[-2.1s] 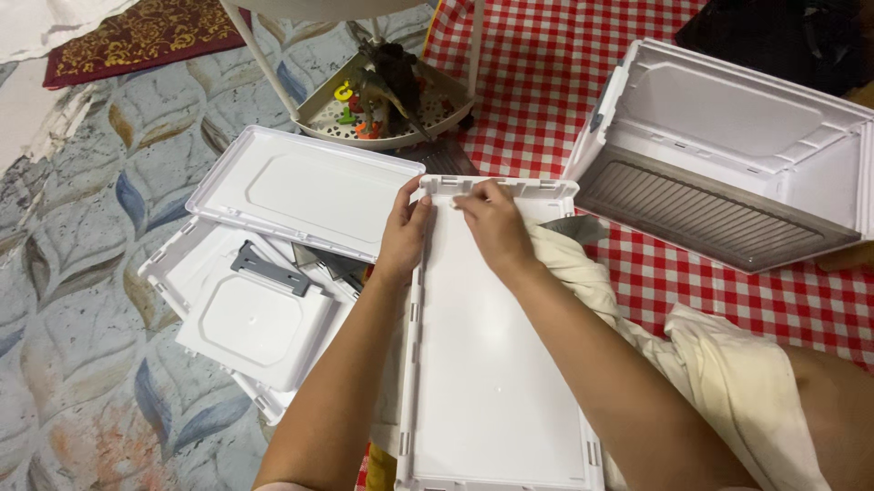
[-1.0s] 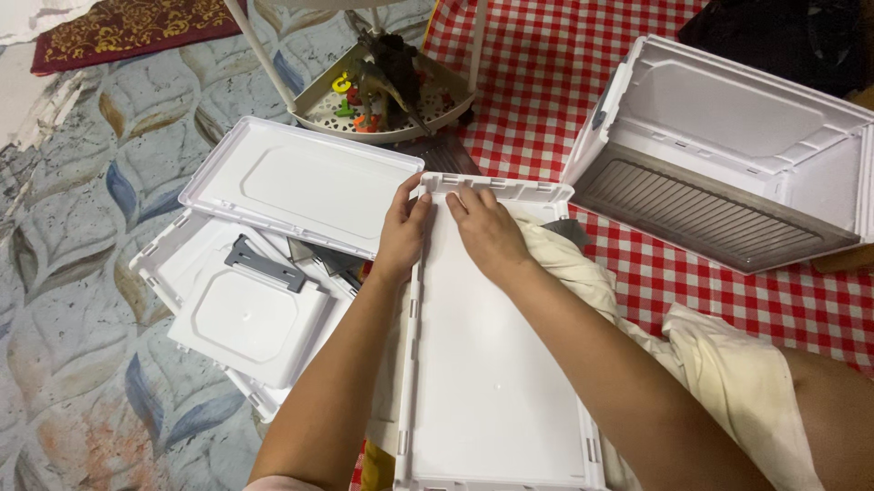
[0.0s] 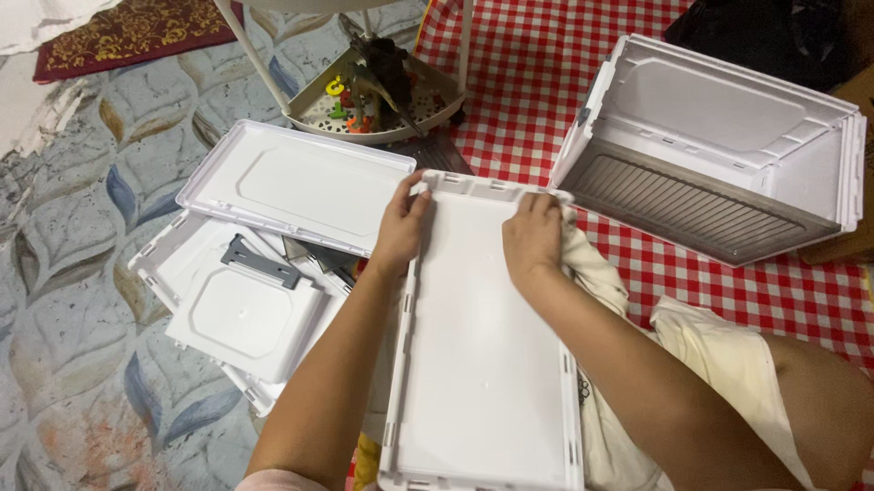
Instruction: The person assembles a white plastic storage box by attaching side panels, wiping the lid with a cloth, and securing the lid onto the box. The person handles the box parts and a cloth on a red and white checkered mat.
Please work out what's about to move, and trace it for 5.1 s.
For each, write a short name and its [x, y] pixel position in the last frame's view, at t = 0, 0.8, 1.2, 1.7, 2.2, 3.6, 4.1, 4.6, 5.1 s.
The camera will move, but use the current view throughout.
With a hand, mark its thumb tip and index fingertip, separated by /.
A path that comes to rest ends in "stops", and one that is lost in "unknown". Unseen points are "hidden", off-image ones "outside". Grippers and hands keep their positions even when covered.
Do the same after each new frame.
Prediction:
white rectangular plastic lid: [486, 325] [485, 324] [476, 290] [483, 107] [453, 309] [380, 296] [422, 292] [433, 299] [436, 298]
cream cloth: [598, 321] [607, 386] [611, 367] [589, 367] [612, 361] [603, 358] [552, 341] [580, 329] [551, 313]
left hand: [430, 195]/[429, 174] [429, 194]/[430, 174] [385, 170]/[375, 150] [437, 224]/[446, 189] [446, 333]/[454, 324] [234, 268]/[224, 286] [268, 290]/[298, 294] [287, 309]/[299, 289] [288, 309]/[299, 287]
right hand: [531, 236]/[538, 223] [546, 239]/[539, 218] [596, 231]/[589, 221] [608, 256]/[597, 251] [646, 236]/[637, 230] [690, 251]/[678, 247] [517, 264]/[530, 231] [514, 264]/[526, 229] [424, 262]/[425, 219]

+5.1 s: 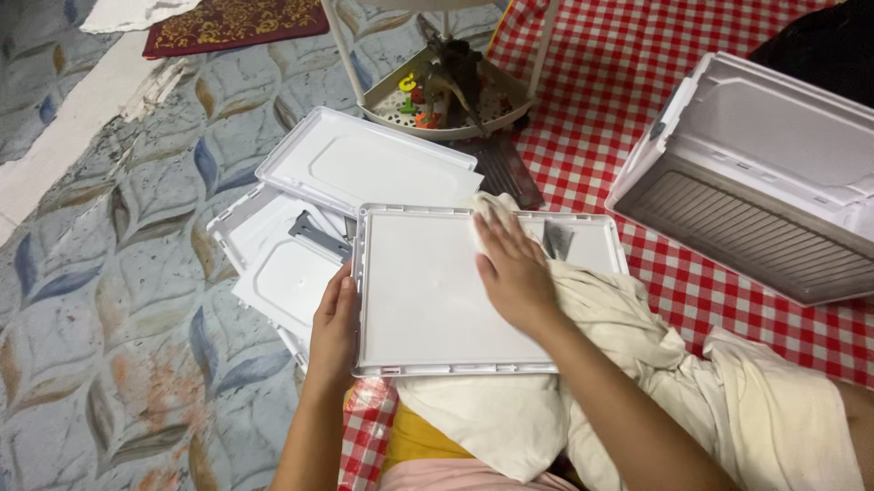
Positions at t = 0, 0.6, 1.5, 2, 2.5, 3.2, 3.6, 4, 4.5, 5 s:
white rectangular plastic lid: [485, 291] [498, 287] [520, 279] [521, 289] [512, 291] [517, 288] [512, 283] [544, 205] [515, 265] [502, 266]
cream cloth: [601, 321] [623, 288] [538, 333] [585, 329] [612, 358] [590, 337] [625, 397] [637, 373] [634, 379] [672, 357]
left hand: [346, 281]/[357, 263] [360, 274]/[368, 260] [351, 273]/[378, 270] [378, 277]/[388, 263] [379, 272]/[384, 256] [389, 278]/[390, 261] [384, 270]/[379, 246] [400, 301]/[388, 244] [357, 301]/[376, 298] [362, 268]/[346, 250]
right hand: [478, 254]/[483, 212] [656, 234]/[652, 219] [390, 313]/[380, 268] [463, 263]/[476, 223] [594, 251]/[613, 223] [484, 302]/[493, 261] [684, 279]/[670, 285] [731, 279]/[706, 259] [730, 281]/[707, 261] [841, 318]/[818, 263]

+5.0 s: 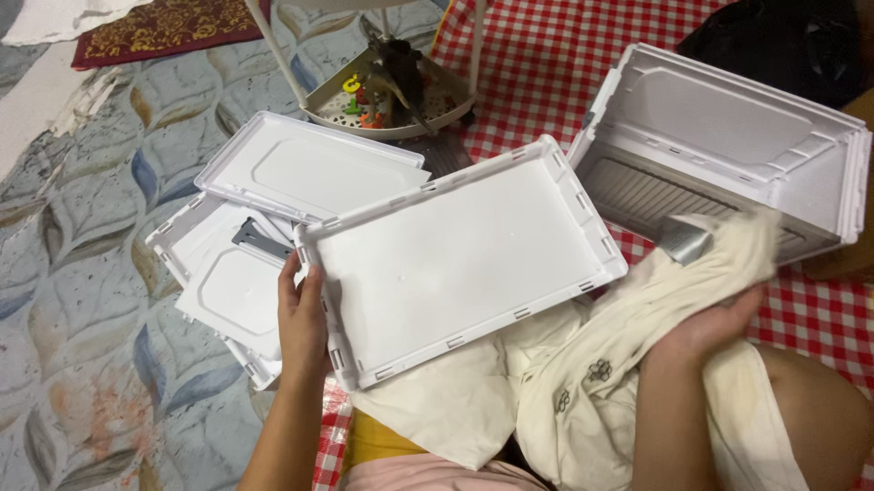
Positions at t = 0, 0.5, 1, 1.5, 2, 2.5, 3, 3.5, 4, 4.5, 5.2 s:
white rectangular plastic lid: [457, 259] [460, 255] [465, 255] [477, 253] [481, 248] [474, 246] [467, 255] [476, 258] [475, 255] [445, 230] [485, 203]
cream cloth: [621, 334] [536, 295] [514, 290] [466, 300] [483, 332] [512, 332] [560, 317] [485, 312] [507, 331] [575, 294] [598, 323]
white storage box with grey ribbed door: [724, 158] [724, 158] [724, 158] [724, 158] [724, 158] [724, 158] [724, 158] [724, 158] [724, 158] [724, 158] [712, 172]
left hand: [316, 271]/[301, 254] [315, 262]/[308, 243] [308, 254]/[309, 234] [314, 258]/[317, 237] [318, 261]/[318, 244] [318, 260]/[316, 244] [322, 262]/[316, 243] [323, 261]/[309, 247] [430, 198]/[419, 194] [394, 184]/[392, 191] [419, 208]/[435, 220]
right hand: [762, 284]/[741, 234] [477, 241]/[489, 204] [406, 244]/[420, 208] [354, 298]/[340, 259] [367, 366]/[359, 324] [422, 364]/[404, 315] [524, 251]/[543, 209] [372, 342]/[364, 288] [385, 337]/[401, 281] [555, 257]/[572, 223] [683, 197]/[686, 191]

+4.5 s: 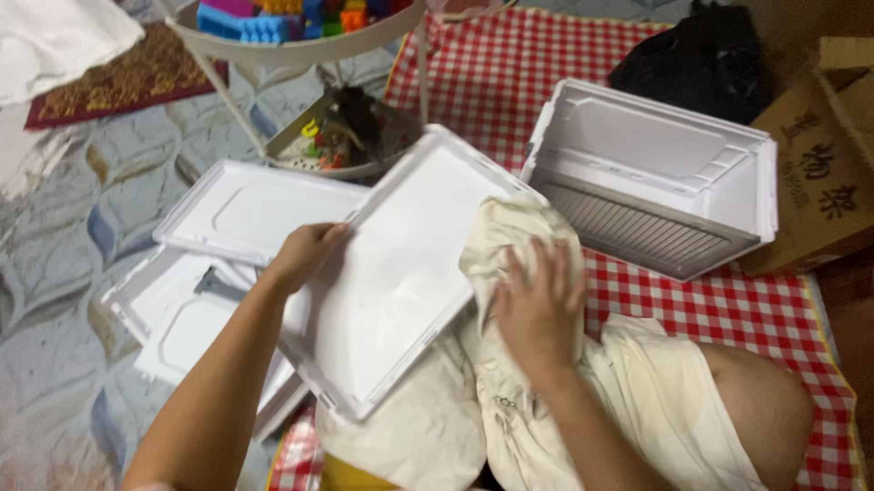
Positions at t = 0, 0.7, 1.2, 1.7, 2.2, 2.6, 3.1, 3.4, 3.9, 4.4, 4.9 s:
white rectangular plastic lid: [403, 266] [438, 237] [433, 238] [429, 268] [424, 298] stops
cream cloth: [519, 321] [547, 340] stops
white storage box with grey ribbed door: [651, 177] [650, 189] [641, 191] [638, 188] stops
left hand: [347, 226]/[347, 232] [373, 248]/[391, 257] [369, 251]/[386, 263] [362, 267]/[371, 277] [402, 249]/[388, 229] [525, 162]/[540, 152] [503, 175]/[522, 162] [511, 174]/[526, 161] stops
right hand: [502, 285]/[515, 252] [620, 217]/[623, 211] [615, 223]/[617, 216] [610, 211]/[610, 204] [610, 213]/[609, 206] stops

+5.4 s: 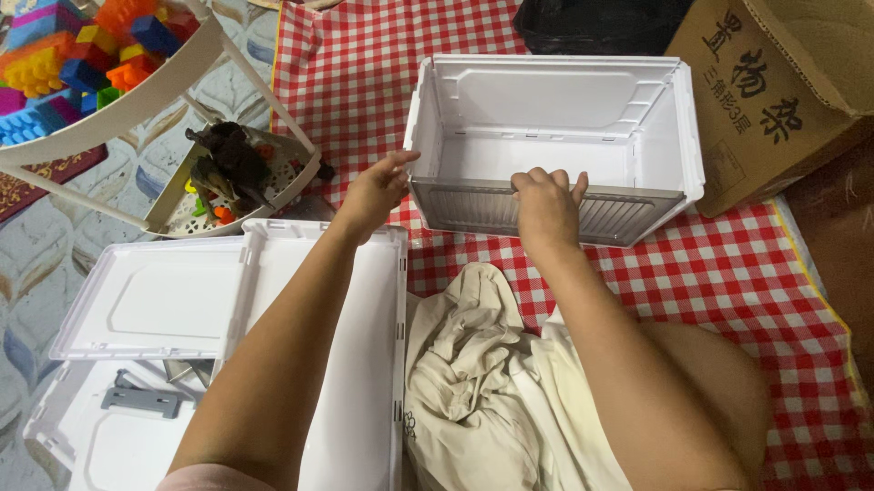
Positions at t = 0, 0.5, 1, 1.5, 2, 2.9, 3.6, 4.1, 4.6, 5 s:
white storage box with grey ribbed door: [550, 147] [543, 146] [544, 146] [543, 145] [544, 144] [542, 151] [542, 152] [539, 151] [534, 155] [531, 164]
left hand: [404, 177]/[417, 156] [426, 184]/[425, 175] [425, 184]/[424, 174] [426, 184]/[425, 174] [425, 182]/[425, 173] [425, 197]/[393, 149] [409, 107]/[380, 92] [415, 95]/[424, 57] [413, 82]/[415, 66] [410, 97]/[416, 73]
right hand: [522, 194]/[514, 188] [510, 195]/[506, 175] [685, 191]/[673, 163] [696, 188]/[678, 160] [693, 189]/[678, 161] [645, 206]/[696, 158] [647, 201]/[668, 161] [646, 201]/[675, 156] [637, 203]/[681, 153] [640, 181]/[692, 159]

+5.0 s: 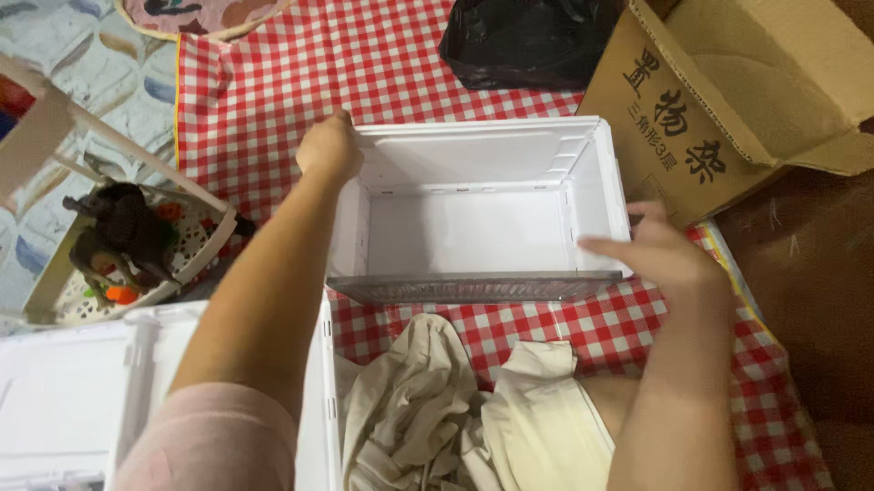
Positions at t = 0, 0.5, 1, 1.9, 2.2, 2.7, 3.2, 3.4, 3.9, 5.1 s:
white rectangular plastic lid: [225, 420] [225, 420] [225, 420] [225, 420] [285, 453] [344, 309] [462, 206] [486, 197] [460, 292] [413, 195]
white storage box with grey ribbed door: [478, 207] [487, 216] [490, 216] [505, 201] stops
left hand: [340, 154]/[344, 126] [344, 155]/[340, 127] [348, 160]/[341, 132] [200, 328]/[161, 292] [192, 403]/[171, 384] [183, 335]/[205, 335] [369, 257]/[392, 262] [386, 249]/[408, 253] [327, 226]/[348, 216] [307, 250]/[338, 245]
right hand: [587, 245]/[635, 213] [580, 148]/[619, 140] [586, 154]/[614, 147] [637, 188]/[649, 168] [698, 220]/[693, 211] [669, 229]/[640, 218] [663, 241]/[627, 223] [666, 234]/[638, 226] [686, 248]/[579, 245] [716, 242]/[698, 222]

